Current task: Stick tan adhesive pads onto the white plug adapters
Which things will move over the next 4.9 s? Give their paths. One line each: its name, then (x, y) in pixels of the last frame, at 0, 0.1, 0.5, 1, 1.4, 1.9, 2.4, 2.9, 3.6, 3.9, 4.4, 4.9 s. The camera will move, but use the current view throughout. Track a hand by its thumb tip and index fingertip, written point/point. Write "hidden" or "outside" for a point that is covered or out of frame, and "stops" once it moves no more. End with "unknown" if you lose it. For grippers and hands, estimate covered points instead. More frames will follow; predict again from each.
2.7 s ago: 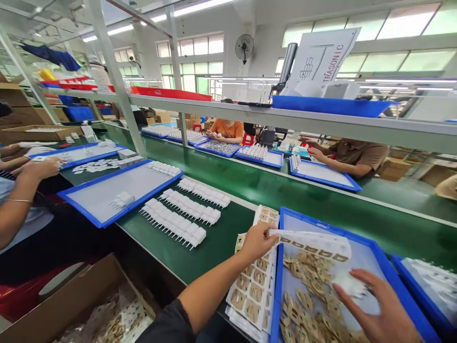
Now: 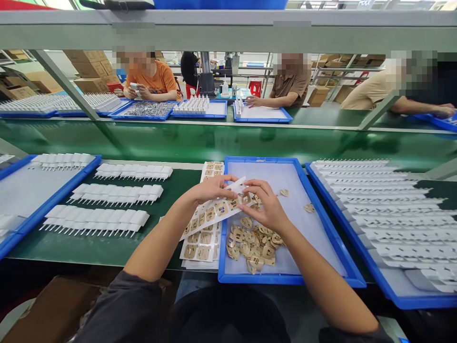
white backing strip of tan adhesive pads: (210, 212) (210, 212) (208, 211) (208, 213) (199, 209) (176, 223) stops
white plug adapter: (245, 203) (245, 203) (245, 203) (245, 203) (245, 203) (245, 203) (245, 203) (247, 199) (233, 200) (235, 202) (234, 202) (238, 198)
tan adhesive pad: hidden hidden hidden hidden (245, 188) (249, 192) (246, 189) (260, 185) (238, 208) (241, 205) stops
left hand: (239, 198)/(241, 187) (238, 198)/(240, 187) (234, 199)/(238, 187) (233, 203)/(239, 193) (226, 197)/(231, 188) (243, 197)/(247, 193) (247, 196)/(246, 190) (250, 209)/(247, 195) (230, 203)/(231, 199) (231, 202)/(237, 205) (237, 211)/(234, 197) (236, 207)/(237, 188)
right hand: (243, 206)/(244, 193) (243, 206)/(243, 192) (251, 200)/(250, 197) (253, 200)/(244, 196) (254, 197)/(246, 186) (252, 197)/(250, 188) (253, 191)/(252, 190) (268, 185)/(267, 185) (242, 211)/(242, 209) (242, 205)/(244, 206) (242, 208)/(243, 207) (244, 201)/(246, 202)

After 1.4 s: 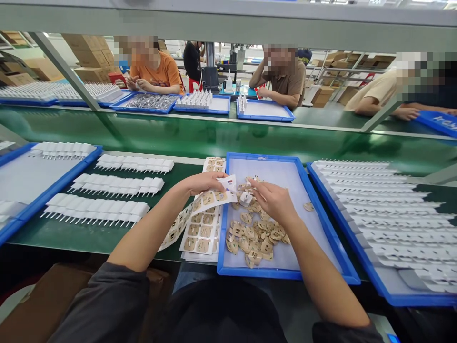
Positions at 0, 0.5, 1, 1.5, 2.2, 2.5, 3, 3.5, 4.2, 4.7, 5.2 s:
white backing strip of tan adhesive pads: (200, 203) (177, 216) stops
white plug adapter: (245, 198) (245, 198) (245, 198) (248, 195) (234, 194) (237, 197) (236, 196) (238, 192) stops
tan adhesive pad: (247, 184) (251, 188) (248, 185) (262, 181) (239, 203) (242, 200) (241, 203) (242, 200) stops
left hand: (228, 192)/(233, 184) (245, 193)/(249, 189) (249, 192)/(248, 186) (250, 205)/(248, 192) (232, 198)/(232, 194) (233, 197)/(238, 201) (238, 206)/(236, 192) (237, 202)/(239, 184) (238, 203)/(241, 188) stops
right hand: (256, 193)/(248, 182) (254, 193)/(251, 184) (256, 187)/(254, 187) (270, 181)/(269, 181) (244, 206)/(244, 204) (244, 200)/(245, 202) (244, 203)/(244, 203) (246, 196)/(248, 198) (246, 191)/(249, 193) (246, 192)/(249, 194) (244, 194)/(250, 190)

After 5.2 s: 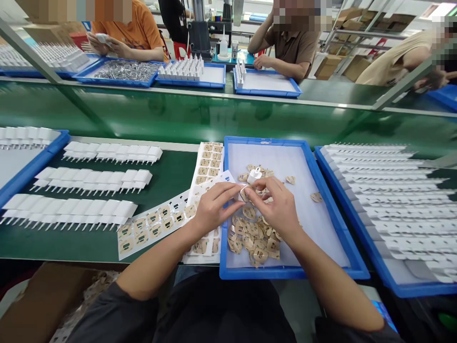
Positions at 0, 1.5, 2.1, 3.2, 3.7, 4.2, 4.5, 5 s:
white backing strip of tan adhesive pads: (173, 214) (173, 214) (173, 214) (186, 208) (200, 216) (208, 215) (209, 215) (211, 222)
white plug adapter: (244, 193) (245, 198) (227, 184) (157, 155) stops
tan adhesive pad: (246, 194) (246, 202) (231, 178) hidden hidden hidden hidden hidden
left hand: (242, 203)/(244, 188) (246, 210)/(248, 191) (232, 190)/(231, 170) (212, 189)/(208, 180) (225, 205)/(226, 191) (234, 213)/(235, 191) (234, 211)/(235, 191) (259, 186)/(260, 162)
right hand: (250, 191)/(255, 184) (251, 197)/(248, 190) (268, 192)/(265, 190) (240, 194)/(238, 181) (248, 198)/(241, 184) (242, 208)/(235, 202) (247, 210)/(242, 205) (288, 172)/(280, 169)

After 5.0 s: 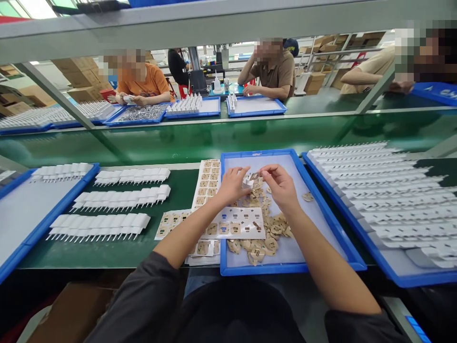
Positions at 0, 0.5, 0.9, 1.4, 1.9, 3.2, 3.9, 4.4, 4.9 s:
white plug adapter: (247, 178) (234, 184) (229, 191) (227, 194) (226, 195) (225, 191) stops
tan adhesive pad: (256, 176) (235, 209) (231, 211) (234, 203) (240, 192) (234, 199) (232, 197) (232, 203) (233, 202)
left hand: (250, 190)/(249, 170) (228, 185)/(230, 175) (229, 202)/(231, 189) (227, 193)/(230, 192) (233, 207)/(235, 191) (232, 207)/(235, 190) (232, 207)/(229, 192) (233, 206)/(231, 196) (235, 207)/(231, 195)
right hand: (264, 172)/(261, 172) (242, 202)/(240, 201) (238, 206)/(237, 205) (238, 198)/(240, 198) (242, 191)/(245, 191) (238, 194)/(241, 194) (233, 201)/(232, 190) (233, 197)/(233, 196) (237, 196)/(234, 193)

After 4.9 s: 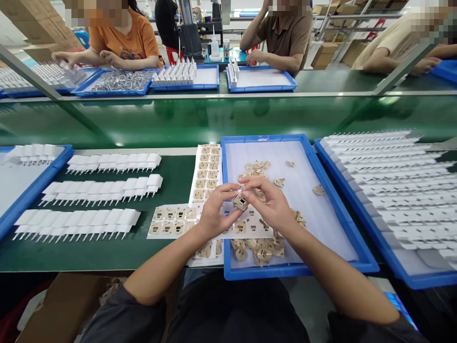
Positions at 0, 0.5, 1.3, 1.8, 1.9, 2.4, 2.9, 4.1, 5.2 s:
white backing strip of tan adhesive pads: (210, 223) (210, 223) (210, 223) (210, 223) (210, 223) (224, 216) (221, 208) (228, 195) (222, 199)
white plug adapter: (240, 200) (240, 198) (189, 166) (149, 158) (167, 161) stops
left hand: (242, 207)/(239, 194) (243, 207)/(242, 193) (196, 165)/(190, 156) (174, 158)/(167, 148) (187, 166)/(183, 160) (233, 217)/(233, 199) (234, 207)/(234, 190) (245, 199)/(240, 176) (242, 202)/(237, 179)
right hand: (247, 195)/(242, 190) (248, 195)/(245, 190) (262, 184)/(259, 184) (236, 205)/(233, 199) (236, 205)/(232, 199) (241, 203)/(232, 193) (239, 210)/(235, 205) (248, 196)/(246, 188) (259, 206)/(248, 193)

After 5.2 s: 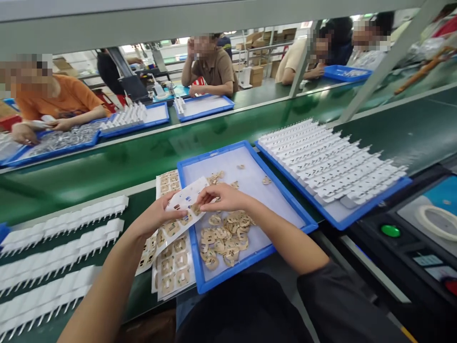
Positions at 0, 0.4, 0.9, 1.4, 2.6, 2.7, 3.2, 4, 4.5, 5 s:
white backing strip of tan adhesive pads: (175, 217) (178, 222) (183, 225) (184, 214) stops
white plug adapter: hidden hidden hidden hidden (256, 151) (220, 154) (200, 174) (196, 200) (199, 204) (198, 205)
white plug adapter: hidden hidden hidden hidden (259, 160) (222, 165) (203, 170) (191, 173) stops
tan adhesive pad: hidden hidden (206, 185) (225, 172) (226, 175) (226, 175) (217, 180) (202, 206) stops
left hand: (189, 213)/(188, 194) (193, 216)/(194, 196) (201, 219)/(199, 199) (314, 201)/(306, 182) (268, 153)/(252, 148) (228, 153)/(215, 149) (205, 166)/(193, 159) (193, 207)/(194, 198) (200, 214)/(194, 199) (201, 214)/(195, 199)
right hand: (200, 211)/(196, 203) (200, 209)/(193, 207) (212, 180)/(209, 178) (229, 169)/(226, 168) unknown

